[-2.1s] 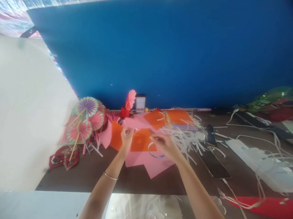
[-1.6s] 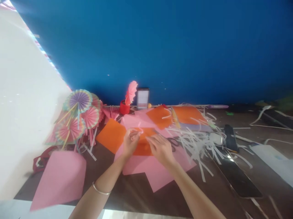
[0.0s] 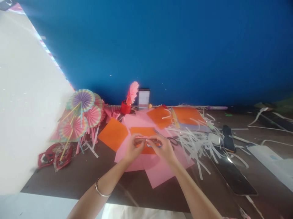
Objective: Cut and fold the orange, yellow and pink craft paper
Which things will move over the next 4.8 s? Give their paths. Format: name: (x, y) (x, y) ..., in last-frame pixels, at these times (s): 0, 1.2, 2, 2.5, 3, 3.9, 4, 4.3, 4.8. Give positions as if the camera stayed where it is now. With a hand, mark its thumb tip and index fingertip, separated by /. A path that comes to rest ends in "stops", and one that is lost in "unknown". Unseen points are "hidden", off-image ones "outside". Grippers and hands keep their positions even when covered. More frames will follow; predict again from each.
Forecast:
narrow pink paper strip: (143, 137) (144, 134) (139, 135) (139, 136) (143, 134) (141, 136) (141, 136) (137, 135) (142, 136)
left hand: (145, 140)/(142, 138) (145, 142)/(142, 138) (141, 135)/(136, 133) (140, 135)/(135, 134) (144, 139)/(141, 136) (138, 140)/(143, 142) (138, 140)/(143, 141) (139, 136)/(141, 134) (144, 138)/(144, 134)
right hand: (149, 139)/(147, 139) (149, 140)/(147, 139) (150, 142)/(145, 140) (151, 141)/(145, 139) (150, 142)/(144, 140) (153, 140)/(149, 138) (154, 139)/(149, 138) (156, 138)/(151, 134) (151, 140)/(147, 137)

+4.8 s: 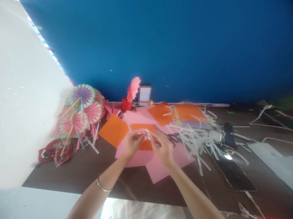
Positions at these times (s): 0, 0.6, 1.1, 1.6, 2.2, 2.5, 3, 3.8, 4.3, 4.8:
narrow pink paper strip: (143, 133) (138, 130) (142, 131) (145, 135) (144, 132) (145, 132) (146, 132) (146, 132) (146, 132) (142, 132)
left hand: (145, 135)/(145, 130) (137, 129)/(133, 126) (142, 133)/(140, 130) (145, 136)/(143, 133) (146, 137)/(144, 133) (146, 137)/(143, 133) (146, 136)/(142, 133) (144, 135)/(144, 131) (144, 134)/(149, 135) (138, 130)/(142, 130)

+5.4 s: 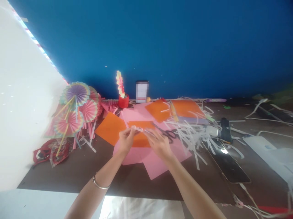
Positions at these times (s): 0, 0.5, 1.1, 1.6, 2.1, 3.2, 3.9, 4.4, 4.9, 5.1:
narrow pink paper strip: (139, 130) (139, 129) (139, 129) (139, 130) (140, 129) (146, 137) (144, 137) stops
left hand: (135, 126)/(140, 128) (135, 126)/(139, 128) (135, 126)/(140, 129) (135, 125)/(139, 128) (141, 130)/(142, 134) (142, 131)/(144, 131) (141, 130)/(142, 133) (140, 129)/(140, 133) unknown
right hand: (152, 135)/(142, 130) (149, 135)/(141, 131) (148, 135)/(141, 132) (147, 135)/(141, 132) (148, 135)/(141, 132) (147, 133)/(146, 135) (144, 134)/(144, 136) unknown

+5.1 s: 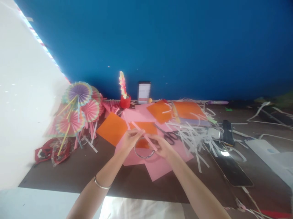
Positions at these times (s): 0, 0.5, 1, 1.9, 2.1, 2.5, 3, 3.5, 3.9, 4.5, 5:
narrow pink paper strip: (145, 136) (146, 126) (137, 129) (136, 128) (138, 127) (139, 128) (140, 129) (141, 128) (141, 125) (139, 127) (138, 126)
left hand: (144, 131)/(145, 134) (144, 132)/(145, 131) (139, 128)/(142, 130) (136, 126)/(140, 128) (138, 127)/(142, 127) (143, 132)/(143, 127) (143, 132)/(144, 130) (145, 135)/(144, 137) (147, 134)/(148, 133) (146, 134)/(147, 131) (143, 136)/(144, 129)
right hand: (147, 135)/(146, 136) (152, 133)/(149, 130) (149, 136)/(142, 133) stops

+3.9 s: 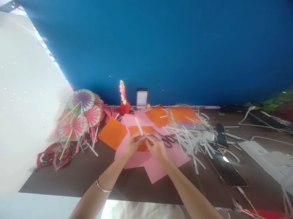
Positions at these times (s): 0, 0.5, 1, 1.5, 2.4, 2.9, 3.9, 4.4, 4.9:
narrow pink paper strip: (140, 129) (138, 130) (138, 130) (139, 136) (139, 133) stops
left hand: (145, 137)/(147, 136) (144, 137)/(146, 135) (142, 139)/(143, 132) (143, 138)/(136, 125) (140, 139)/(145, 132) (140, 140)/(146, 133) (140, 141)/(145, 134) (142, 138)/(144, 131) (142, 135)/(143, 131)

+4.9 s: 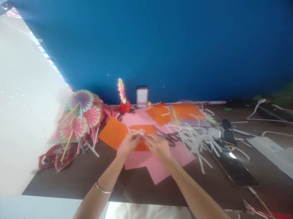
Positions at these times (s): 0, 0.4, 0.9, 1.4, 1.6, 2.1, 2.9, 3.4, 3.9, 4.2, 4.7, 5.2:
narrow pink paper strip: (140, 132) (139, 132) (138, 132) (138, 132) (138, 132) (138, 132) (137, 131) (137, 132) (138, 129) (132, 127) (137, 131) (140, 133)
left hand: (143, 135)/(144, 130) (141, 133)/(142, 129) (140, 132)/(141, 128) (139, 132)/(140, 127) (139, 131)/(140, 127) (139, 131)/(139, 127) (136, 129)/(134, 125) (139, 131)/(131, 123) (136, 130)/(126, 121) (140, 138)/(146, 134) (140, 139)/(144, 139) (142, 136)/(144, 140)

